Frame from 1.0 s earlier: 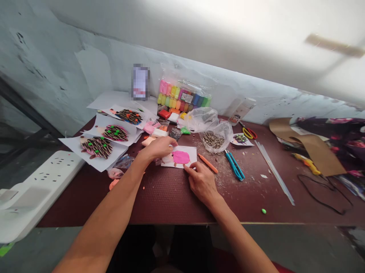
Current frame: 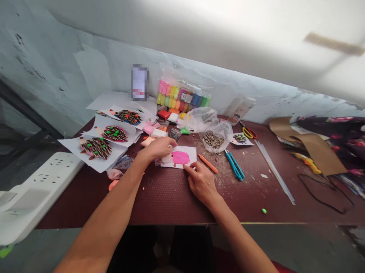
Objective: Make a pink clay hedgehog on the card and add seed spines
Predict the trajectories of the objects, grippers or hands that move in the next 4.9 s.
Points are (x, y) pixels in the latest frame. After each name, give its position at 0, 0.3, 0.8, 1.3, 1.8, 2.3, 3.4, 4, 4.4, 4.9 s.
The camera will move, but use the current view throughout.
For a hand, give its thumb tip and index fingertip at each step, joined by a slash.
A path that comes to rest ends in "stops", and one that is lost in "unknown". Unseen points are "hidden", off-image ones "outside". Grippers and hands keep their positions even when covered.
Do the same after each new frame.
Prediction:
left hand: (168, 148)/(175, 147) (169, 148)/(175, 146) (169, 148)/(176, 147) (168, 148)/(175, 147) (168, 148)/(175, 147) (170, 147)/(176, 147) (175, 134)/(178, 139) (177, 136)/(180, 140) (174, 133)/(177, 138) (174, 134)/(176, 140)
right hand: (191, 174)/(182, 166) (192, 174)/(183, 167) (191, 174)/(182, 167) (191, 175)/(182, 166) (192, 175)/(183, 166) (194, 173)/(185, 162) (173, 156)/(169, 153) (175, 155)/(171, 156) (180, 150)/(178, 154) (185, 152)/(188, 155)

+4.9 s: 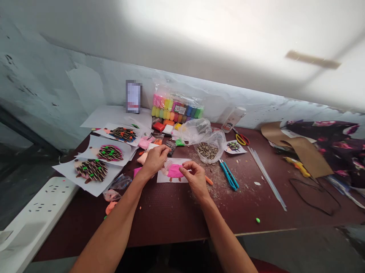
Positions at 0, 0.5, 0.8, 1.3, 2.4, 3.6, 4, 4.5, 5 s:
left hand: (169, 149)/(171, 153) (167, 151)/(170, 155) (166, 151)/(169, 154) (166, 152)/(168, 155) (166, 154)/(169, 157) (165, 155)/(169, 157) (165, 157)/(169, 158) (164, 162)/(170, 160) (163, 161)/(169, 160)
right hand: (179, 167)/(182, 169) (191, 166)/(192, 174) (188, 173)/(187, 175) (190, 172)/(187, 174) (190, 175)/(186, 175) (186, 175)/(185, 178) (188, 174)/(186, 175) (190, 173)/(188, 174) (187, 173)/(187, 175)

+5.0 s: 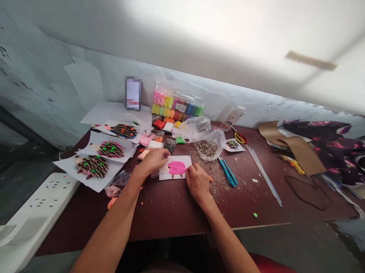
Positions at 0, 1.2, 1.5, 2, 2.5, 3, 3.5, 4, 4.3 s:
small clear packet of brown clay: (155, 174) (155, 175) (155, 175) (155, 174) (168, 147) (169, 145) (173, 150) (165, 141) (162, 137)
left hand: (164, 158)/(169, 157) (164, 157)/(170, 157) (164, 157)/(170, 157) (164, 157)/(170, 156) (164, 144)/(166, 139) (166, 144)/(165, 140) (170, 152)/(171, 145) unknown
right hand: (187, 171)/(187, 172) (189, 175)/(185, 172) (188, 176)/(185, 174) (193, 171)/(187, 168) (186, 155)/(183, 155) (182, 155)/(180, 154) (183, 150)/(180, 158) (200, 150)/(197, 148) (196, 153)/(192, 153)

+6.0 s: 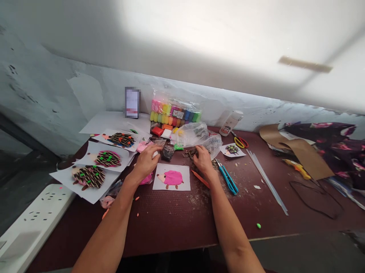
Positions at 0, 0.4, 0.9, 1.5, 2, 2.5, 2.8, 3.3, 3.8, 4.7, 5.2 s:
left hand: (158, 154)/(163, 149) (158, 154)/(163, 150) (158, 152)/(163, 150) (163, 159)/(168, 160) (159, 162)/(165, 162) (160, 164)/(164, 165) (159, 164)/(164, 164) (160, 163)/(163, 165) (168, 160)/(170, 161) (162, 162)/(165, 165) (159, 161)/(164, 163)
right hand: (195, 155)/(192, 147) (195, 156)/(190, 152) (185, 159)/(182, 156) (191, 156)/(188, 154) (188, 155)/(187, 155) (189, 157)/(185, 157) (188, 160)/(186, 160) (187, 156)/(185, 156) (186, 157)/(183, 157) (181, 159)/(178, 160) (188, 156)/(186, 156)

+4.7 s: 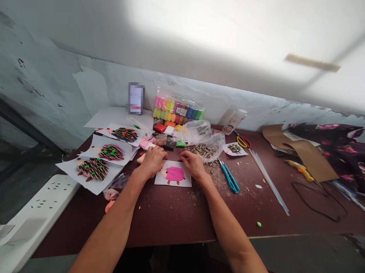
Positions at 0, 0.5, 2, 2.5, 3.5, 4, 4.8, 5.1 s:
left hand: (164, 159)/(166, 161) (161, 157)/(166, 159) (159, 156)/(164, 157) (152, 154)/(160, 155) (161, 159)/(167, 158) (164, 157)/(169, 157) stops
right hand: (183, 156)/(180, 156) (190, 153)/(188, 153) (189, 154)/(187, 154) (189, 154)/(187, 155) (184, 157)/(179, 156) (178, 159)/(174, 160) (176, 163)/(169, 163) (175, 164)/(169, 164)

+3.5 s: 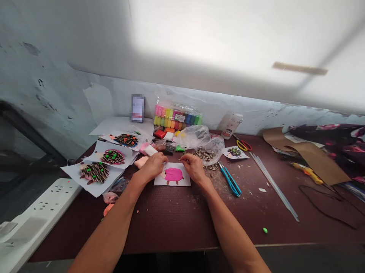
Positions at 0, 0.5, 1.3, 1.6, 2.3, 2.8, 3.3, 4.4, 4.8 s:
right hand: (183, 161)/(179, 160) (177, 163)/(174, 164) (176, 167)/(169, 168) (175, 169)/(169, 169) (173, 170)/(170, 172) stops

